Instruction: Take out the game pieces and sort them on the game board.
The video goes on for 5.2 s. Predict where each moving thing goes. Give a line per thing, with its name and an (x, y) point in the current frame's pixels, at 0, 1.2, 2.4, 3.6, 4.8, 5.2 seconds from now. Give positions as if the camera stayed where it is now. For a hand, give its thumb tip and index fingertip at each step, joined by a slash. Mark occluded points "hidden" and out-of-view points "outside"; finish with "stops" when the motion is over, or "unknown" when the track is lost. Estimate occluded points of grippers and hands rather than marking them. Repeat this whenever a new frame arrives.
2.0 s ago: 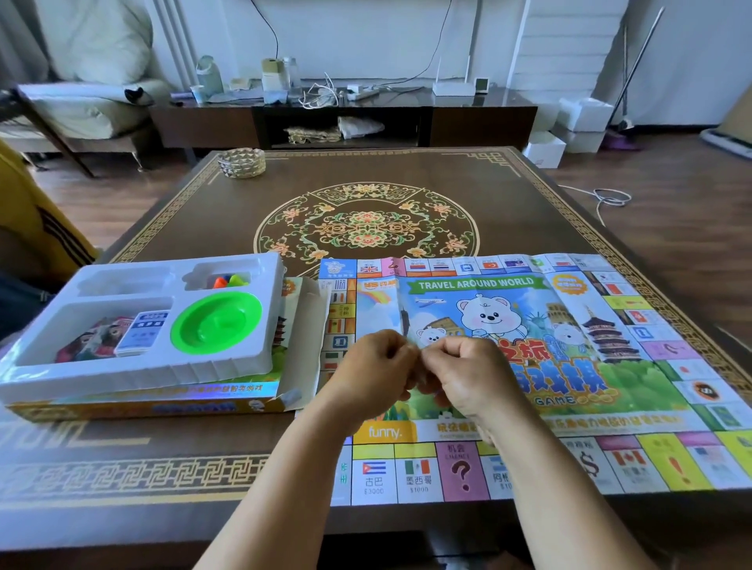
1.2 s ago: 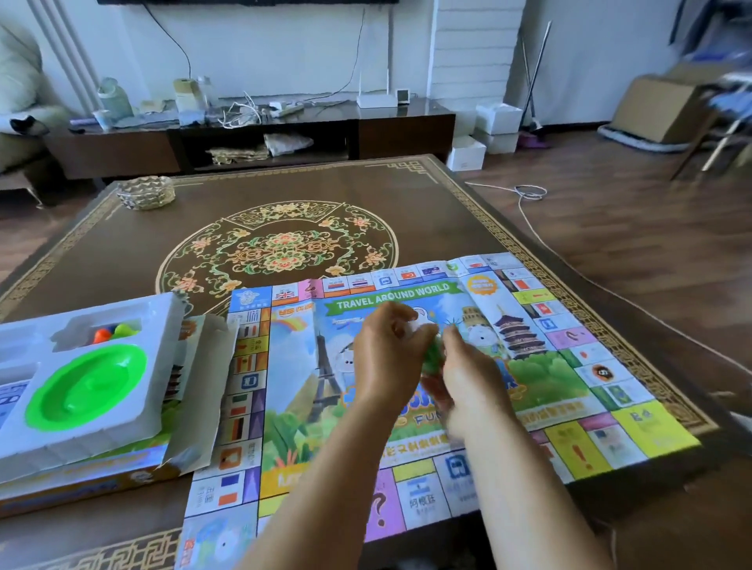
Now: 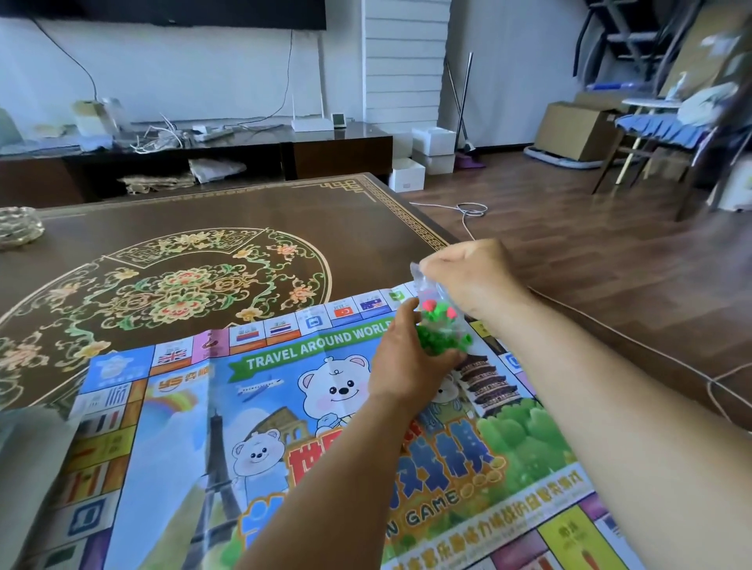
green plastic game pieces: (442, 331) (435, 346) stops
red plastic game pieces: (437, 309) hidden hidden (489, 419) stops
left hand: (462, 350)/(421, 296) (438, 373)/(445, 368) (424, 359)/(426, 354) (420, 347)/(410, 338) (474, 397)/(477, 392) (436, 367)/(437, 347)
right hand: (422, 259)/(418, 264) (462, 364)/(453, 359) (461, 355)/(445, 351) (466, 322)/(458, 311) (490, 385)/(482, 375) (477, 357)/(467, 343)

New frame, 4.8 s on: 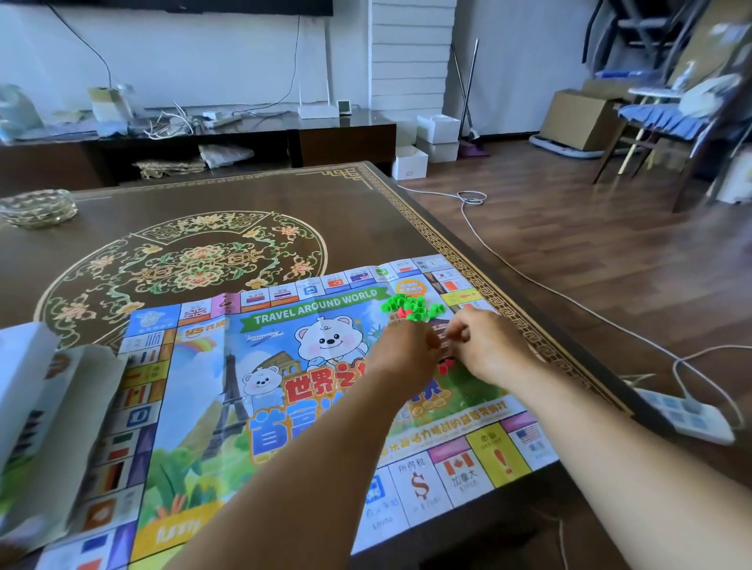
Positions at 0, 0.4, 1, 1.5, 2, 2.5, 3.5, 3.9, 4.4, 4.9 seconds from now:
left hand: (434, 346)/(438, 345) (406, 323)/(409, 309) (393, 306)/(399, 303) (384, 312)/(391, 308) (385, 313)/(390, 310) (383, 311)/(391, 310) (414, 338)/(425, 327) (429, 344)/(386, 317) (420, 318)/(399, 297) (432, 341)/(414, 313)
right hand: (449, 339)/(443, 332) (438, 316)/(433, 306) (414, 300)/(404, 302) (418, 303)/(413, 304) (413, 306)/(404, 298) (414, 307)/(415, 302) (461, 331)/(445, 323) (427, 338)/(442, 304) (421, 319)/(420, 286) (453, 331)/(440, 302)

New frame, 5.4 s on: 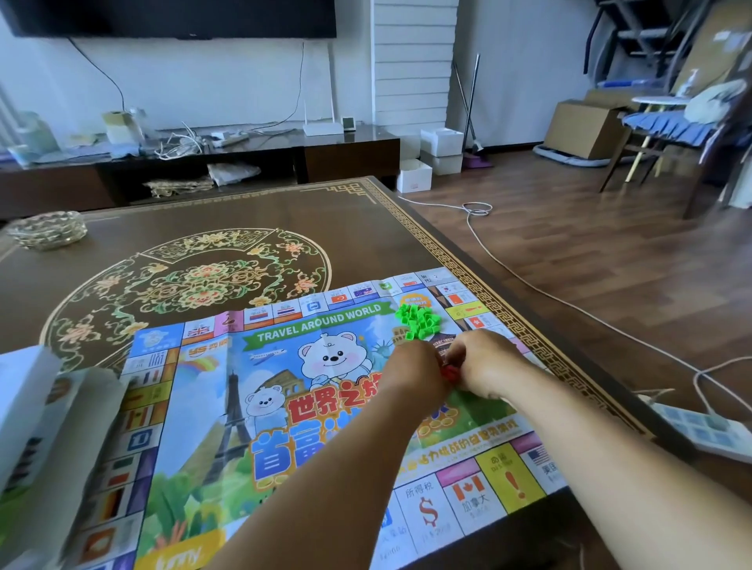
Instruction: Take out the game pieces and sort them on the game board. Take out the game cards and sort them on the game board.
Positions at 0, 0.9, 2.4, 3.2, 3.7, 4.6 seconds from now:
pink character cards: hidden hidden outside outside outside (98, 534)
left hand: (443, 374)/(439, 375) (308, 499)/(306, 434) outside outside outside outside
right hand: (457, 372)/(442, 361) (328, 455)/(310, 437) outside outside outside (147, 512)/(167, 494)

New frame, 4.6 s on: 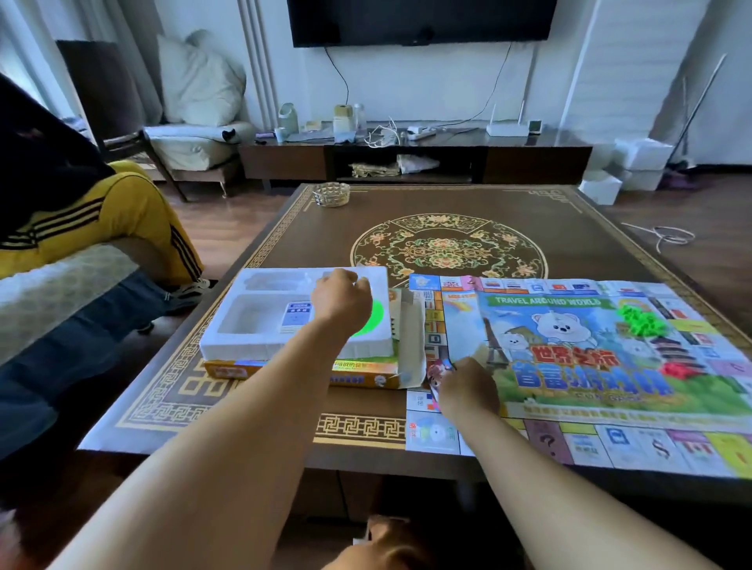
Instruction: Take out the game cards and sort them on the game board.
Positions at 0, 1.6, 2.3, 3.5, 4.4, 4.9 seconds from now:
brown-bordered cards: hidden (301, 318) hidden (486, 327) (493, 322) (496, 323)
blue and white cards: (297, 315) (300, 284) (487, 336) (553, 334) (563, 335) (565, 336)
clear plastic card wrapper: hidden (307, 294) (480, 335) (374, 289) stops
left hand: (358, 279)/(365, 289) (304, 291)/(304, 291) (489, 352)/(498, 336) (521, 337)/(528, 329) (524, 327)/(535, 323) (529, 329)/(533, 325)
right hand: (459, 375)/(459, 373) (332, 304)/(325, 290) (481, 335)/(472, 327) (532, 326)/(524, 319) (545, 327)/(535, 320) (544, 330)/(537, 323)

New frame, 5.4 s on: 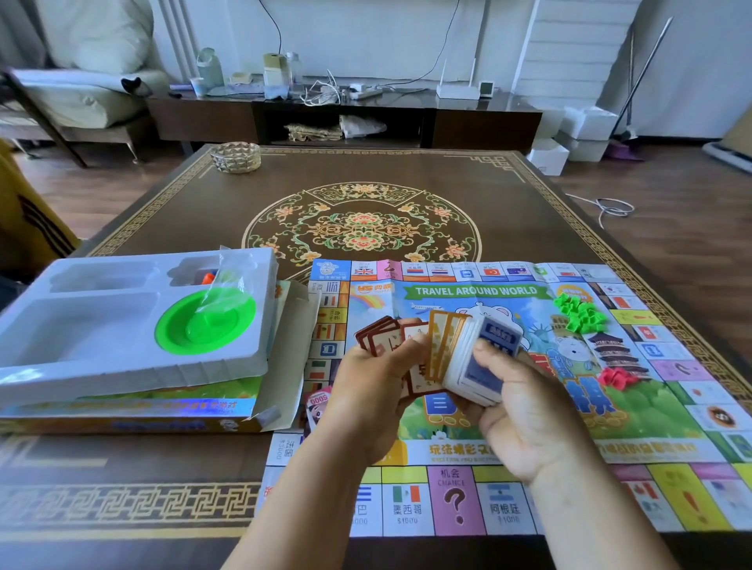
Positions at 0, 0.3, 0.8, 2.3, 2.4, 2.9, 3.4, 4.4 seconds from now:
brown-bordered cards: (390, 341) (393, 342) (404, 343) (439, 380) (428, 355) (411, 293) (414, 299) (414, 299)
yellow-bordered cards: (443, 344) (444, 344) (448, 351) (453, 336) (459, 339) (440, 352) (442, 354) (423, 345)
blue and white cards: (486, 356) (490, 358) (487, 359) (487, 349) (490, 346) (471, 350) (474, 354) (494, 371)
left hand: (432, 338)/(440, 334) (423, 336)/(440, 340) (436, 343)/(445, 337) (416, 379)/(429, 373) (407, 348)/(416, 350) (397, 282)/(399, 286) (395, 284)/(393, 286) (467, 378)/(471, 364)
right hand: (464, 343)/(453, 328) (467, 342)/(457, 331) (465, 349)/(455, 338) (468, 341)/(468, 341) (471, 338)/(470, 339) (453, 340)/(448, 344) (455, 347)/(450, 345) (476, 360)/(470, 345)

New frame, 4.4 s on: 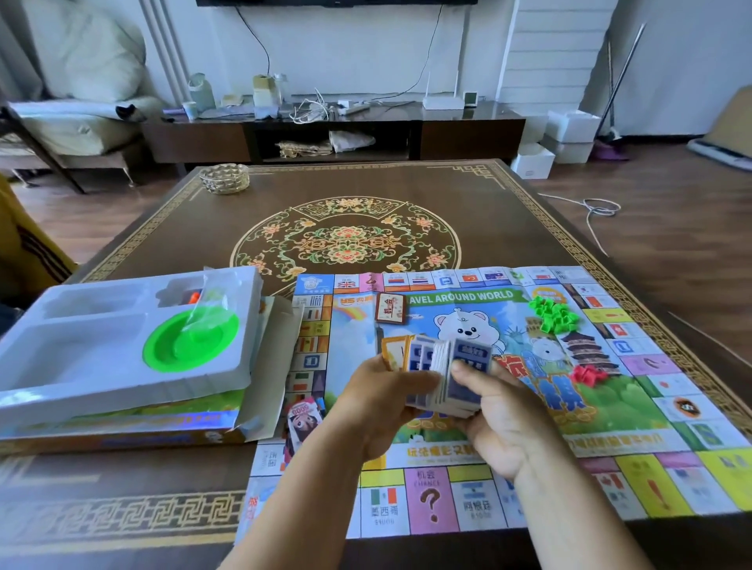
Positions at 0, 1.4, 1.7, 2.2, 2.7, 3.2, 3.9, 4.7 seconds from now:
yellow-bordered cards: (396, 353) (393, 349) (391, 351) (398, 351) (420, 356) (423, 371) (420, 372) (437, 303)
blue and white cards: (463, 374) (459, 367) (457, 368) (466, 363) (479, 361) (466, 385) (459, 379) (465, 376)
left hand: (438, 381)/(441, 368) (419, 353)/(433, 359) (423, 356)/(431, 358) (424, 365)/(428, 358) (439, 364)/(440, 364) (423, 376)/(428, 365) (400, 374)/(417, 381) (411, 291)/(418, 292)
right hand: (446, 364)/(440, 350) (444, 360)/(443, 348) (438, 361)/(436, 345) (445, 359)/(440, 342) (453, 364)/(451, 342) (449, 389)/(451, 367) (451, 382)/(452, 358) (468, 383)/(456, 366)

